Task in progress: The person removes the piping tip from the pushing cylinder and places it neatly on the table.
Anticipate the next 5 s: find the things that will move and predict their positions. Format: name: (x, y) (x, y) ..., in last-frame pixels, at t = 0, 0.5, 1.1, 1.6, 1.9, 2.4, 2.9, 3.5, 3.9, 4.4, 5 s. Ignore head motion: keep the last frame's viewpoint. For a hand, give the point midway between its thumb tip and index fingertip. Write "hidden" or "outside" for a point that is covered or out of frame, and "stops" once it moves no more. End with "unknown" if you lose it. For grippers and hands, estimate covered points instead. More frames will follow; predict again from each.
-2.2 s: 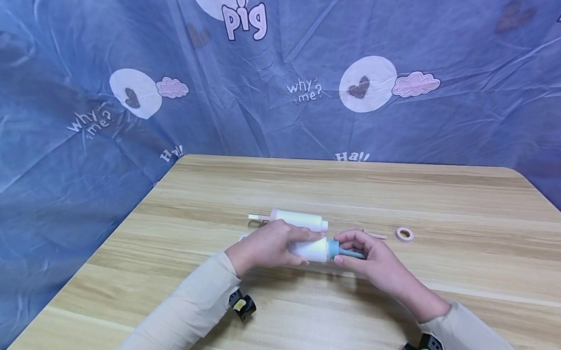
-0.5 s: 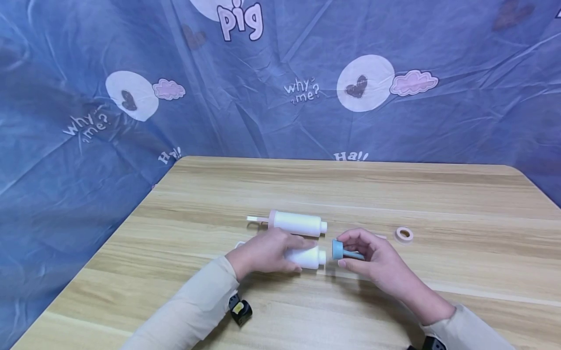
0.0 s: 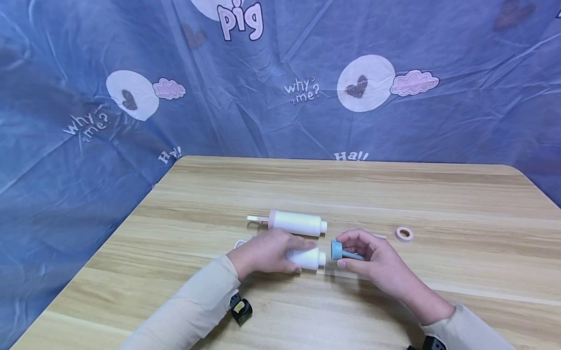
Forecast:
white piping cylinder with blue handle: (294, 257) (264, 247) stops
blue screw ring: (337, 250) (333, 253) (332, 254) (329, 255) (329, 255) (327, 254) (323, 249) (324, 249) (324, 252) stops
blue piping tip: (351, 255) (347, 258) (342, 258) (340, 258) (338, 258) (335, 258) (335, 254) (337, 250) (336, 249) (326, 253) (315, 256)
left hand: (314, 261) (311, 263) (325, 257) (337, 258) (336, 258) (334, 257) (331, 251) (331, 253) (333, 255) stops

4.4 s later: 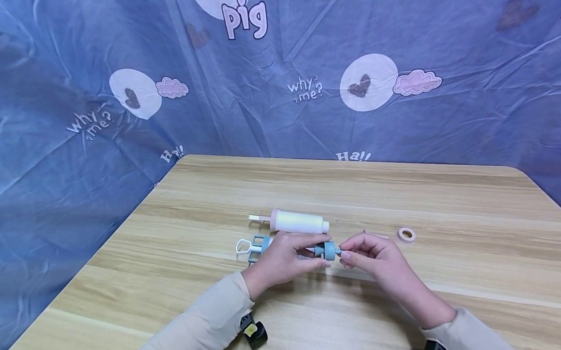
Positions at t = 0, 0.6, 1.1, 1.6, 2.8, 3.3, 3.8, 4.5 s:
blue screw ring: (330, 251) (331, 252) (331, 249) (332, 247) (335, 251) (352, 247) (375, 247) (411, 245)
blue piping tip: (331, 251) (320, 254) (320, 251) (322, 249) (324, 253) (334, 250) (349, 249) (379, 251)
left hand: (337, 255) (337, 255) (337, 252) (340, 249) (344, 254) (351, 249) (365, 254) (395, 255)
right hand: (348, 256) (346, 262) (349, 253) (346, 250) (343, 254) (360, 250) (385, 248) (415, 246)

